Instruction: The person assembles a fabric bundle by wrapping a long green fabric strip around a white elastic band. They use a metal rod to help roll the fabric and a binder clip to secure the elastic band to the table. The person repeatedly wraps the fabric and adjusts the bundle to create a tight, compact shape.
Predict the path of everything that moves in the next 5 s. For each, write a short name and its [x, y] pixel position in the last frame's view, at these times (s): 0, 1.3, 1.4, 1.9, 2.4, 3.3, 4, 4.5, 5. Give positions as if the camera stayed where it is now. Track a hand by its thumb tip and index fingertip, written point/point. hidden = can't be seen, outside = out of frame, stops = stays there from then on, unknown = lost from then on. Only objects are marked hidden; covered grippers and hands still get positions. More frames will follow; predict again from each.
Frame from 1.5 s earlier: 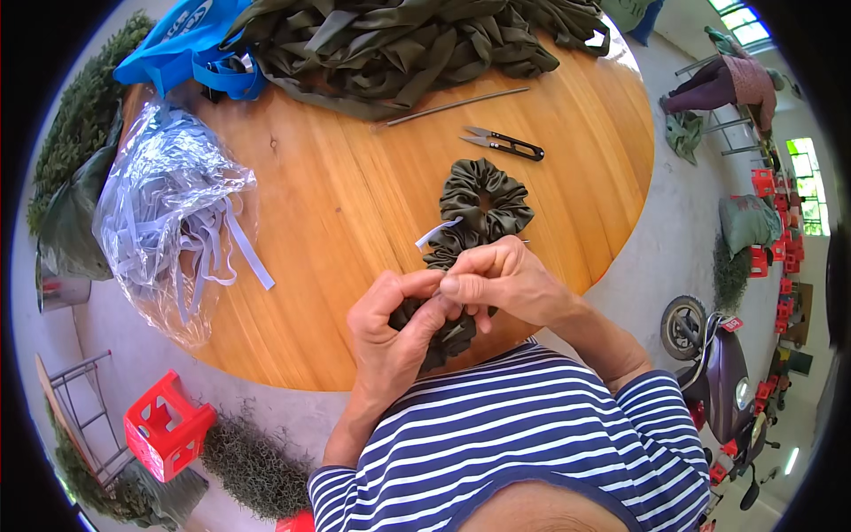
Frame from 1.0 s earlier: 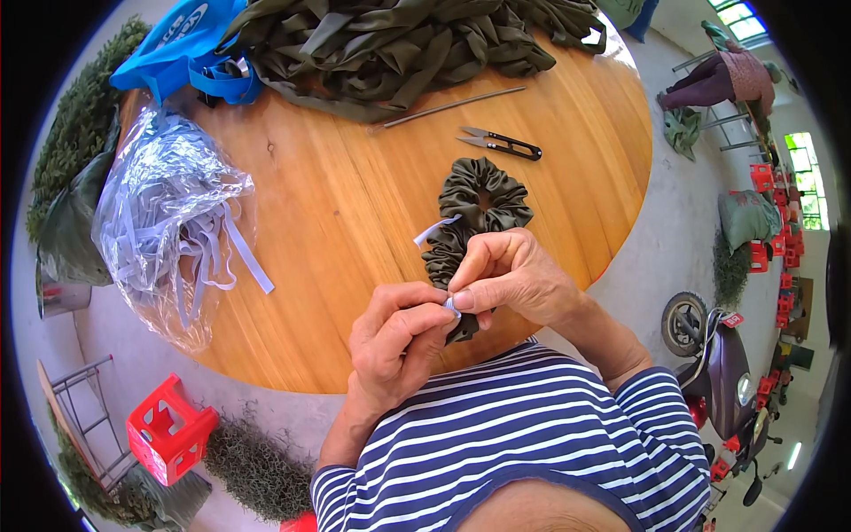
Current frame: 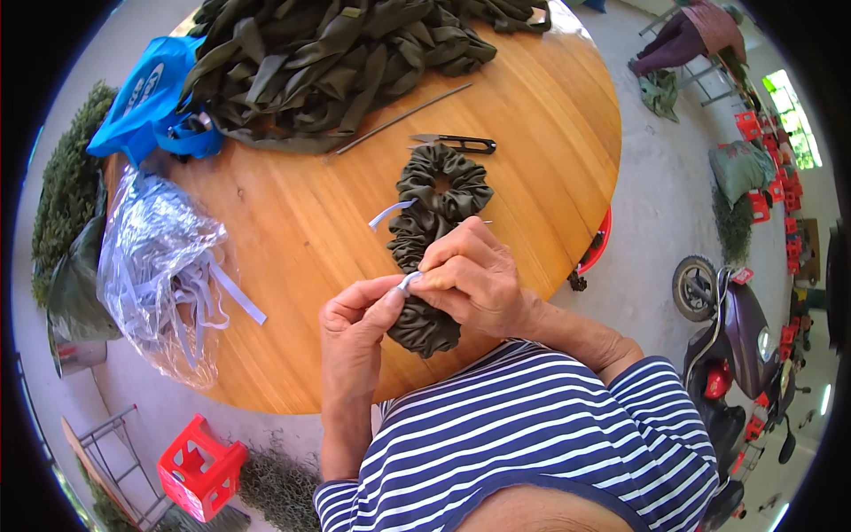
olive green scrunchie: [424, 326] [628, 276] [613, 259] hidden hidden hidden hidden hidden hidden
olive green scrunchie: [419, 235] [419, 235] [419, 235] [419, 235] [419, 235] [439, 207] [425, 263] [405, 256] [400, 261]
olive green scrunchie: [444, 182] [444, 182] [444, 182] [444, 182] [444, 182] [367, 189] [454, 191] [443, 209] [439, 229]
black binder clip: hidden hidden hidden hidden hidden hidden [406, 191] [420, 178] [408, 193]
left hand: [394, 294]/[403, 278] [518, 319]/[510, 320] [507, 315]/[500, 316] [709, 500]/[691, 477] unknown
right hand: [417, 284]/[425, 280] [639, 270]/[638, 256] [623, 247]/[623, 236] [639, 163]/[638, 153] [454, 199]/[445, 178] [439, 159]/[439, 165] [452, 257]/[442, 227] [436, 238]/[414, 205] [431, 261]/[417, 232]

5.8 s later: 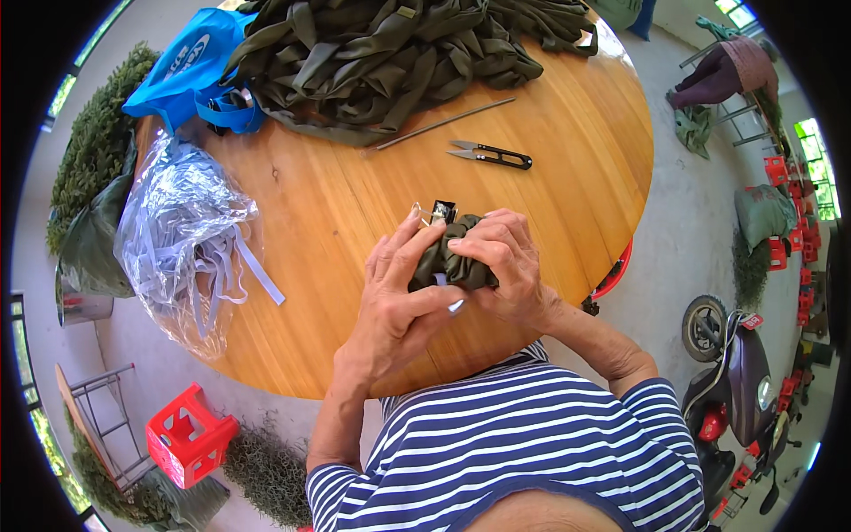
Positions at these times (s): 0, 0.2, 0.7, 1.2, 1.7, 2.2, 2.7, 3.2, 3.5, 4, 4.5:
olive green scrunchie: [428, 267] [426, 273] [377, 316] [398, 347] [403, 339] [371, 357] [386, 349] [392, 360] [372, 368] [385, 363] [388, 374]
olive green scrunchie: [469, 255] [466, 252] [500, 251] [478, 277] [479, 252] [512, 232] [487, 282] [468, 237] [465, 233] hidden hidden
black binder clip: [443, 213] [436, 225] [459, 235] [445, 258] [437, 250] [462, 234] [454, 252] [430, 267] [439, 281] [435, 285] [440, 280]
left hand: [446, 305]/[457, 293] [433, 299]/[442, 288] [400, 310]/[408, 302] [441, 305]/[443, 311] [427, 275]/[439, 283] [416, 311]/[414, 321] [425, 298]/[427, 311] [435, 313]/[435, 316] [419, 332]/[430, 330] [423, 307]/[429, 319] [437, 329]/[440, 342]
right hand: [457, 272]/[457, 247] [465, 270]/[461, 257] [507, 264]/[499, 256] [471, 300]/[464, 272] [454, 304]/[445, 283] [489, 262]/[478, 257] [476, 294]/[473, 287] [456, 305]/[459, 296] [471, 294]/[471, 286] [467, 298]/[469, 293] [468, 291]/[480, 280]

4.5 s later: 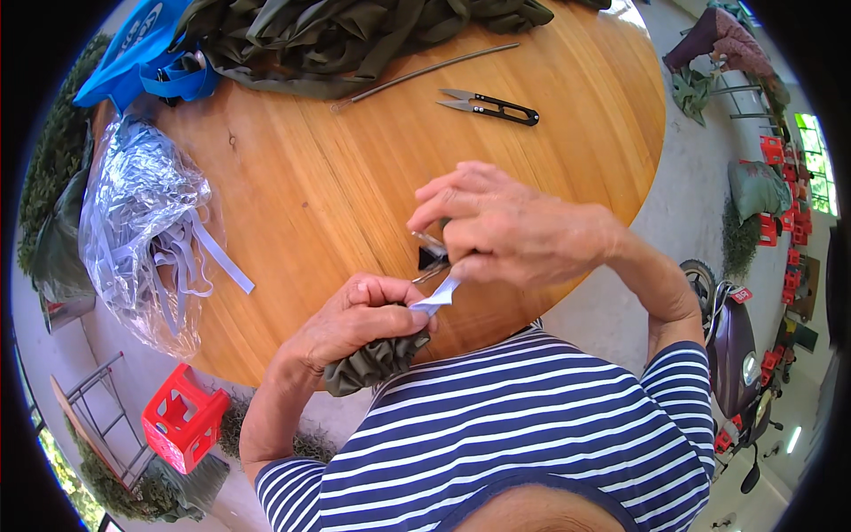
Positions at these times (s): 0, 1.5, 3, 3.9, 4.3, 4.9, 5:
olive green scrunchie: [375, 360] [401, 358] [410, 352] [413, 356] [419, 354] [442, 344] [449, 343]
black binder clip: [431, 257] [402, 234] stops
black thread snips: [491, 108] [480, 105] [456, 290] [488, 172] stops
left hand: [429, 318]/[434, 330] [428, 296]/[443, 303] [428, 296]/[451, 275] [417, 295]/[429, 257] [437, 321]/[446, 301] [436, 298]/[446, 287] [437, 301]/[450, 288]
right hand: [465, 270]/[479, 257] [493, 124]/[496, 98] [464, 292]/[474, 323] [445, 302]/[445, 293] [476, 263]/[481, 262] [453, 296]/[441, 279] [454, 288]/[449, 279]

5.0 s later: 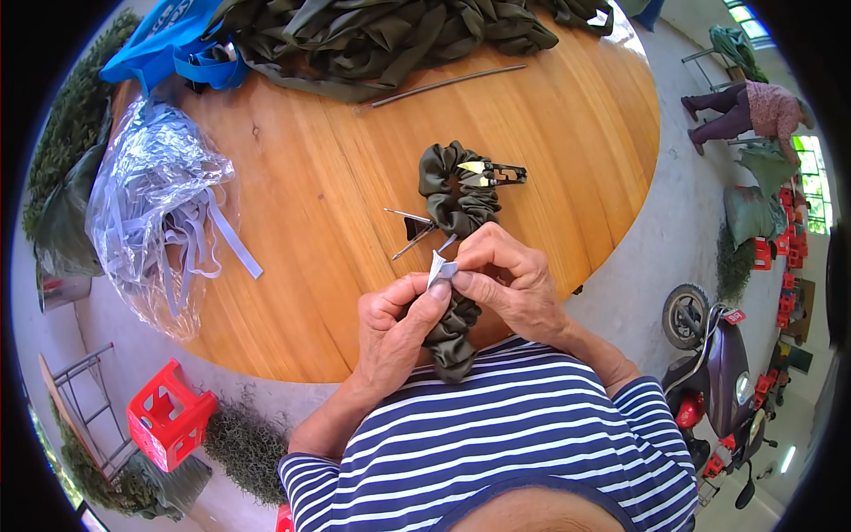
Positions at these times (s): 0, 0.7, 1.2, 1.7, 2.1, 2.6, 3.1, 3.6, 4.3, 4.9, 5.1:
olive green scrunchie: [452, 335] [483, 355] [482, 360] [478, 341] [490, 333] [494, 356] [477, 348] [450, 316] [462, 321] [450, 308] [446, 270]
left hand: [443, 293]/[455, 284] [461, 320]/[474, 296] [461, 315]/[464, 282] [470, 295]/[461, 288] [473, 310]/[480, 302] [480, 300]/[469, 291] [476, 344]/[479, 333] [459, 317]/[446, 294] [448, 272]/[457, 269] [396, 253]/[398, 266] [362, 231]/[369, 241]
right hand: [459, 282]/[454, 274] [473, 286]/[469, 288] [471, 300]/[469, 306] [472, 278]/[473, 279] [482, 283]/[488, 282] [486, 288]/[489, 296] [485, 318]/[492, 304] [476, 314]/[485, 303] [469, 279]/[480, 268] [471, 301]/[489, 296] [497, 313]/[515, 311]

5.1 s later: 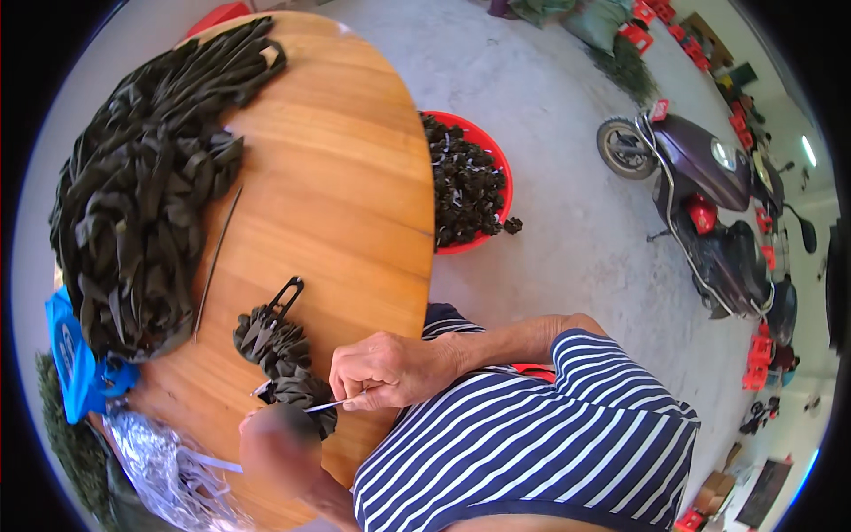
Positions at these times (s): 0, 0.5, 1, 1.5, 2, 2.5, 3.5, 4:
olive green scrunchie: [306, 403] [479, 203] hidden hidden hidden hidden hidden hidden
olive green scrunchie: [273, 342] [273, 342] [273, 342] [282, 339] [296, 375] [289, 364] [335, 388] [333, 391]
black binder clip: [266, 391] [266, 391] [266, 391] [310, 373] [280, 353] [281, 340] [234, 311] [236, 305]
left hand: [252, 419]/[262, 419] [383, 410]/[391, 406] [361, 408]/[371, 406] [409, 427]/[423, 413] [315, 398]/[291, 388] [323, 394]/[308, 388] [325, 401]/[320, 401] [322, 398]/[316, 396]
right hand: [353, 407]/[367, 392] [493, 185]/[502, 187] [365, 295]/[353, 294] [310, 344]/[311, 331] [306, 394]/[308, 388] [261, 373]/[256, 344] [244, 346]/[226, 317] [273, 376]/[280, 371]

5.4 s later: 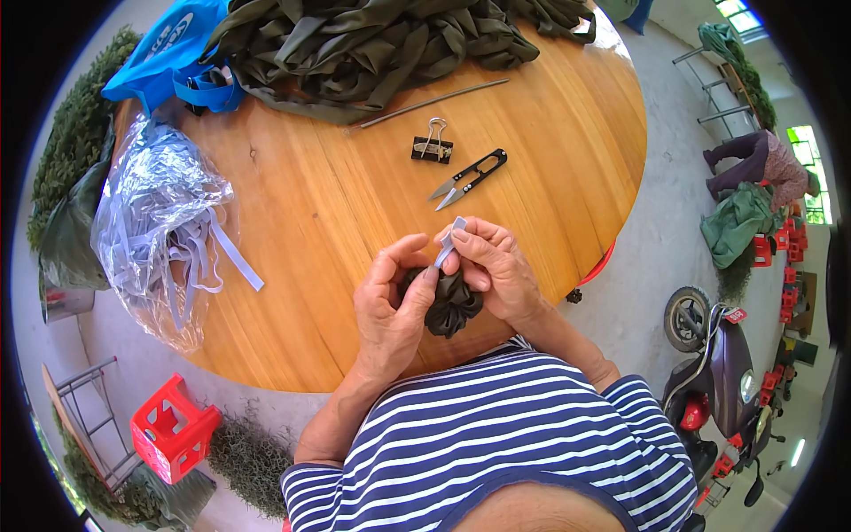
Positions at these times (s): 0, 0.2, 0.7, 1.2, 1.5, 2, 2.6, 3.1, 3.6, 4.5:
olive green scrunchie: [445, 301] [438, 309] [437, 315] [448, 297] [448, 295] [445, 295] [461, 265] [604, 243] hidden hidden
long white elastic band: [239, 259] [239, 259] [239, 259] [239, 259] [239, 259] [239, 259] [239, 259] [239, 259] [239, 259] [281, 275]
left hand: [433, 268]/[428, 244] [432, 262]/[434, 257] [419, 264]/[421, 266] [451, 285]/[445, 259] [441, 276]/[437, 265] [427, 265]/[430, 250] [384, 238]/[394, 240] [524, 294]/[527, 293] [318, 284]/[327, 280] [421, 287]/[423, 256]
right hand: [457, 232]/[442, 241] [447, 248]/[435, 249] [448, 256]/[444, 259] [464, 278]/[472, 265] [458, 259]/[461, 255] [447, 268]/[456, 265] [489, 301]/[504, 301] [624, 237]/[626, 240] [634, 141]/[628, 136] [449, 284]/[436, 275]

